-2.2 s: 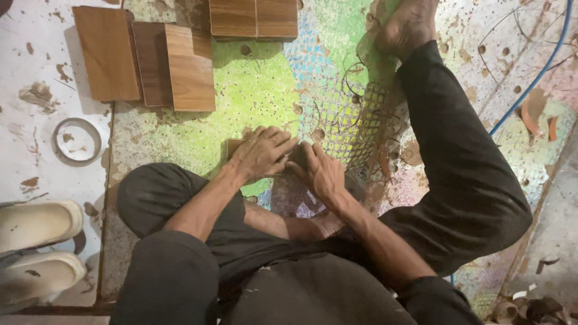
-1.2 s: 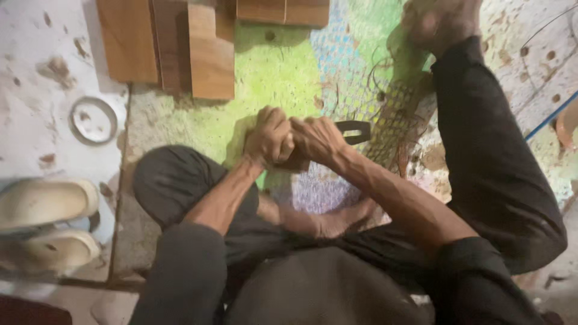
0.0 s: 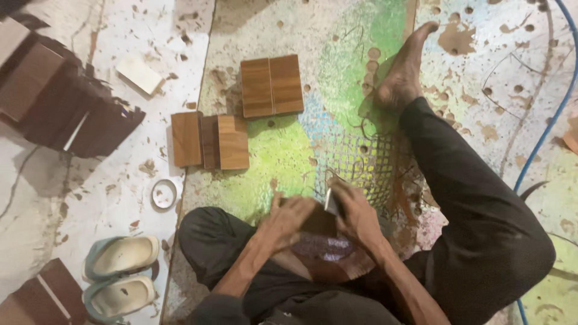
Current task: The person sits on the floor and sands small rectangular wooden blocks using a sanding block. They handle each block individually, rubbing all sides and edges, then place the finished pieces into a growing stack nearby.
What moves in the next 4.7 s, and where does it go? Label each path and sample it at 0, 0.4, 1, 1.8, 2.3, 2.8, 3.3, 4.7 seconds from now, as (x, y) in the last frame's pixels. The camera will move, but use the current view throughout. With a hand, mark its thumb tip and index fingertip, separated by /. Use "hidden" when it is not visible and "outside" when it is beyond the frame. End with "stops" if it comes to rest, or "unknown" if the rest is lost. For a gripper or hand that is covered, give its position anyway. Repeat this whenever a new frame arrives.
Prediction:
black-handled sanding tool: (338, 206) (341, 134) (331, 83) (402, 219) (351, 222) (363, 239) (355, 190) (360, 215)
dark brown wooden block: (309, 219) (312, 111) (287, 61) (227, 82) stops
light brown wooden block: (233, 142) (233, 142) (233, 142) (232, 138) (297, 184) (308, 198) (304, 205) (301, 197)
stack of wooden blocks: (257, 88) (257, 88) (269, 80) (256, 93) stops
left hand: (299, 235)/(314, 200) (261, 138)/(247, 121) (276, 76)/(265, 82) (263, 146)/(244, 135) (294, 160)/(280, 152) (315, 175)/(320, 167) (319, 186)/(320, 172) (318, 181)/(324, 174)
right hand: (341, 208)/(335, 183) (330, 120)/(334, 109) (325, 83)/(323, 73) (387, 151)/(398, 151) (327, 126)/(345, 105) (328, 222)/(342, 207) (323, 190)/(324, 169) (333, 209)/(345, 194)

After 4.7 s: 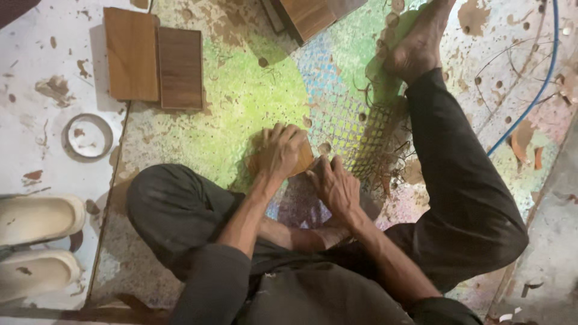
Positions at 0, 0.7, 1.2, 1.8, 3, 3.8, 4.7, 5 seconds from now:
black-handled sanding tool: (336, 182) (347, 160) (339, 159) (337, 173) (338, 165) (332, 174) (367, 164) (339, 191)
light brown wooden block: (284, 158) (275, 167) (283, 168) (286, 163) (286, 168) (269, 171) (280, 156) (277, 151)
left hand: (298, 140)/(305, 133) (304, 143)/(306, 134) (279, 149)/(267, 142) (292, 127)/(281, 131) (281, 142)/(278, 134) (304, 161)/(299, 152) (290, 154)/(301, 147) (282, 129)/(269, 107)
right hand: (309, 173)/(324, 158) (305, 153)/(315, 138) (306, 159)/(308, 141) (301, 163)/(314, 151) (302, 166)/(307, 150) (304, 169)/(314, 158) (343, 169)/(356, 138) (302, 179)/(317, 153)

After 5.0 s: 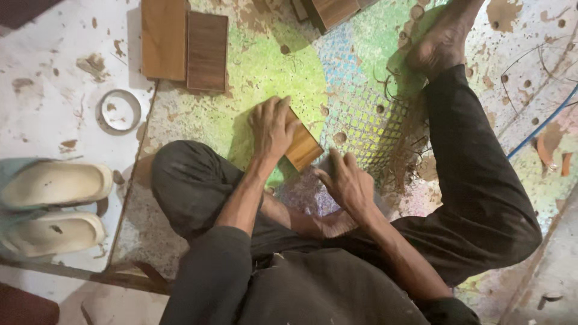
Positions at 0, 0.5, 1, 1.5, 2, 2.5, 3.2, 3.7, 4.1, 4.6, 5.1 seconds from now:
black-handled sanding tool: (352, 182) (339, 146) (343, 144) (345, 104) (337, 161) (345, 135) (341, 116) (336, 143) (349, 178) (349, 149) (346, 152)
light brown wooden block: (293, 140) (298, 143) (301, 144) (305, 147) (276, 139) (272, 143) (270, 137) (269, 139) (302, 144) (306, 149) (296, 160)
left hand: (299, 119)/(288, 96) (299, 119)/(305, 104) (300, 121)/(307, 107) (302, 118)/(300, 108) (297, 118)/(293, 112) (295, 116)/(296, 105) (295, 113)/(294, 104) (269, 119)/(254, 107) (303, 114)/(307, 108) (305, 121)/(310, 113) (299, 127)/(289, 119)
right hand: (316, 168)/(332, 143) (310, 139)/(322, 127) (310, 134)/(321, 120) (307, 124)/(307, 103) (303, 152)/(315, 135) (303, 130)/(316, 117) (304, 122)/(306, 106) (297, 137)/(308, 124) (311, 158)/(329, 144) (310, 133)/(324, 118) (308, 148)/(316, 130)

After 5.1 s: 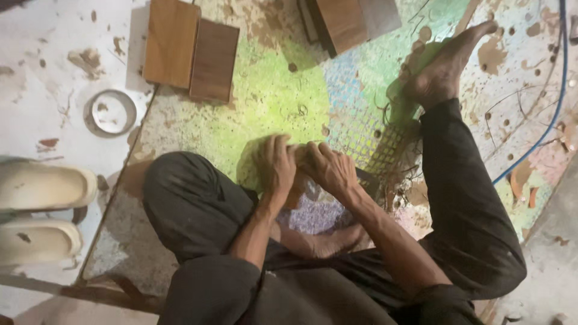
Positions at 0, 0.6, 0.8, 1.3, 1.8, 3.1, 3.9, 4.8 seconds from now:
black-handled sanding tool: (340, 172) (337, 148) (337, 170) (353, 164) (341, 177) (323, 200) (340, 205) (336, 197)
light brown wooden block: (291, 176) (276, 159) (270, 152) (274, 164) outside stops
left hand: (296, 143)/(287, 134) (293, 137)/(295, 127) (308, 153)/(308, 140) (315, 163)/(311, 155) (377, 222)/(393, 199) (333, 38)/(319, 23) (328, 44)/(319, 22) (253, 67)/(231, 52)
right hand: (302, 164)/(312, 147) (296, 143)/(305, 132) (304, 159)/(311, 150) (306, 171)/(320, 161) (329, 177)/(339, 164) (306, 199)/(316, 177) (334, 207)/(344, 190) (323, 198)/(331, 180)

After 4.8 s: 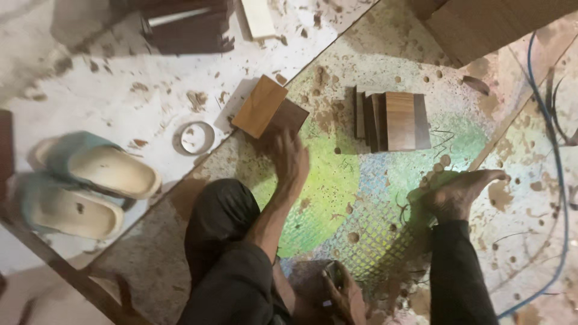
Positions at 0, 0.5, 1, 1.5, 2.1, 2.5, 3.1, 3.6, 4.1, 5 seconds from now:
black-handled sanding tool: (338, 280) (345, 279) (340, 288) (362, 237) (347, 259) (355, 257) (342, 268) (345, 273) (345, 299) (344, 270)
dark brown wooden block: (283, 126) (307, 196) (317, 233) (318, 236) (304, 228) (296, 233) (295, 231) (295, 241) (315, 242) (313, 256)
left hand: (307, 145)/(295, 130) (321, 183)/(319, 163) (332, 209)/(327, 197) (325, 217)/(330, 207) (315, 211)/(313, 208) (315, 218)/(316, 211) (321, 234)/(321, 229) (296, 213)/(288, 202) (325, 219)/(329, 213) (337, 232)/(328, 232)
right hand: (326, 276)/(337, 262) (329, 270)/(348, 253) (318, 260)/(337, 252) (328, 227)/(338, 213) (317, 244)/(331, 235) (320, 240)/(334, 229) (319, 244)/(330, 233) (315, 253)/(319, 237) (316, 265)/(331, 256) (321, 249)/(334, 240)

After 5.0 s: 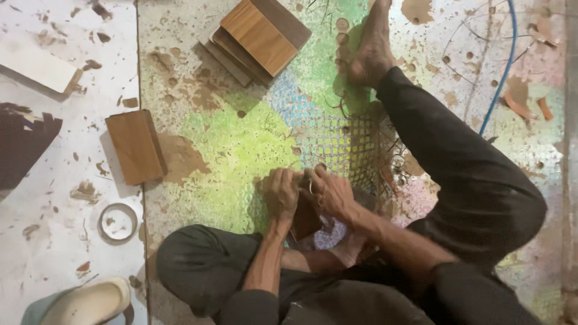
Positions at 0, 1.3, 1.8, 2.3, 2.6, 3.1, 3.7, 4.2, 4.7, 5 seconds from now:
black-handled sanding tool: (336, 191) (341, 194) (343, 191) (329, 175) (349, 199) (391, 159) (405, 184) (347, 211) (342, 207) (336, 207)
dark brown wooden block: (300, 208) (285, 207) (284, 203) (279, 201) (283, 196) (281, 198) (276, 144) (293, 187) (299, 193) (297, 191)
left hand: (301, 172)/(296, 177) (293, 182)/(286, 173) (288, 176)/(283, 166) (283, 184)/(276, 178) (293, 172)/(291, 163) (288, 214)/(294, 180) (368, 180)/(364, 166) (299, 162)/(294, 150) (292, 165)/(293, 158) (294, 168)/(294, 163)
right hand: (305, 193)/(309, 176) (305, 193)/(315, 178) (312, 196)/(311, 175) (293, 189)/(293, 171) (308, 205)/(314, 185) (368, 148)/(383, 124) (399, 173)/(403, 151) (323, 216)/(332, 181) (304, 193)/(317, 181) (306, 191)/(314, 175)

